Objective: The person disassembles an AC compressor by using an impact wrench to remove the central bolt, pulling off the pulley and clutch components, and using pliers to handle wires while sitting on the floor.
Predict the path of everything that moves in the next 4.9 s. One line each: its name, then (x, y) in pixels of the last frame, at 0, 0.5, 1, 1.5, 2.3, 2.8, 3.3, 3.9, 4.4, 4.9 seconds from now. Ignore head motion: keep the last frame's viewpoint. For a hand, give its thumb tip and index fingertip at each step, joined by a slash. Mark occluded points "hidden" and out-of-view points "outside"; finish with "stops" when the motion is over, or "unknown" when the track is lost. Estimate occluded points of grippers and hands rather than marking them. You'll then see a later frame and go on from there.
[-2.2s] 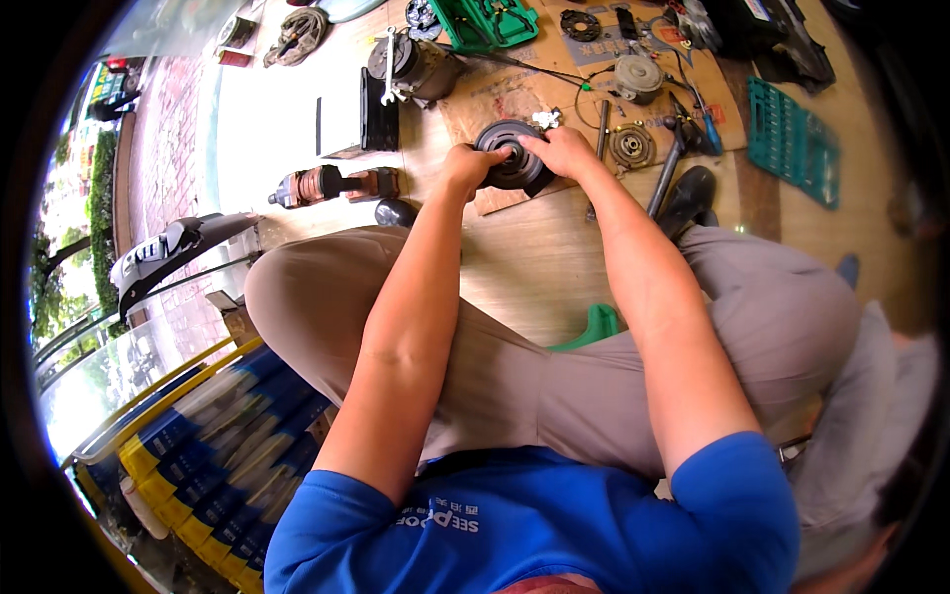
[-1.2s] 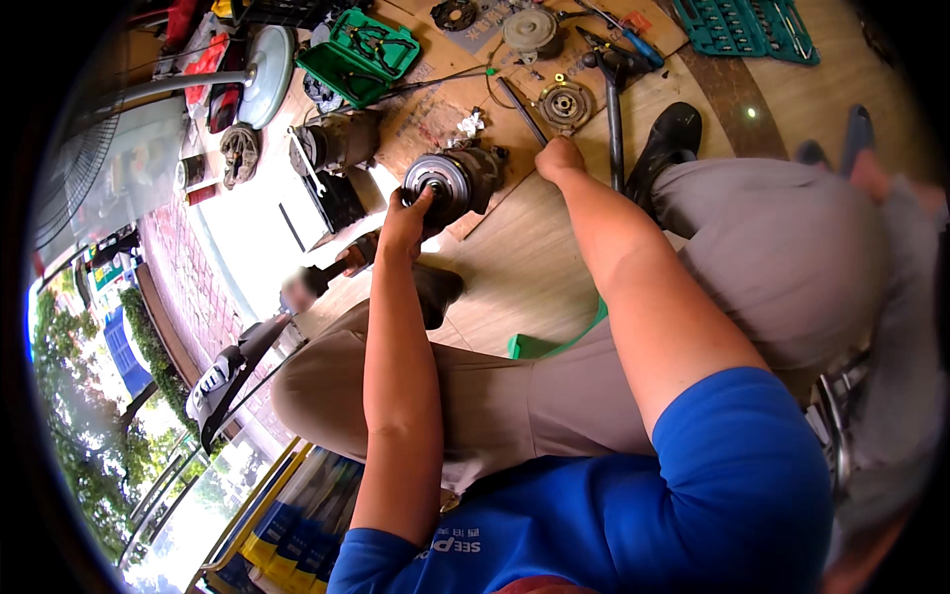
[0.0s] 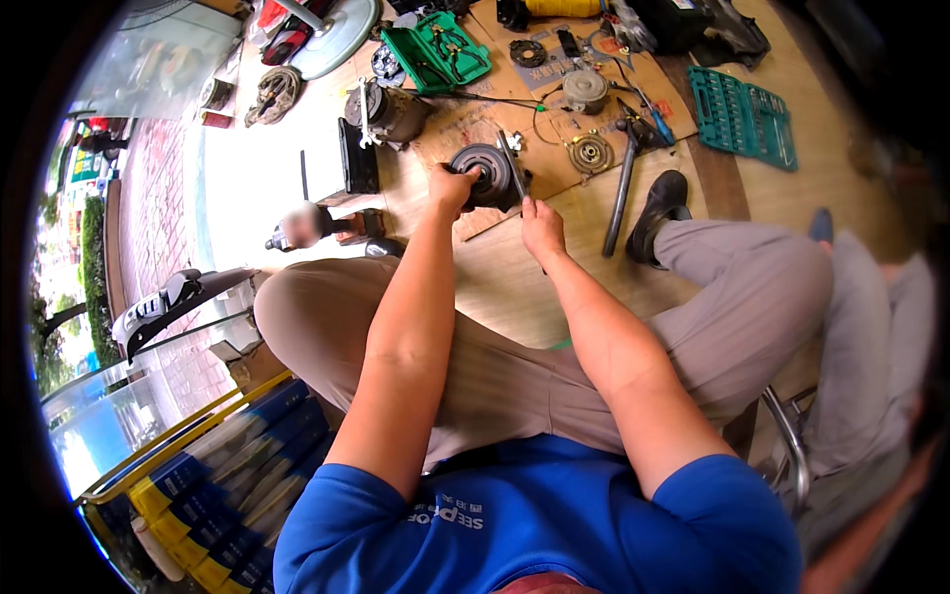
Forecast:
straight steel rod: (524, 198) (532, 195) (522, 195) (527, 197) (524, 194) (537, 194) (538, 194) (546, 191) (533, 190) (544, 191)
right hand: (530, 195)/(531, 212) (527, 192)/(527, 208) (527, 193)/(527, 207) (523, 191)/(522, 206) (523, 189)/(519, 205) stops

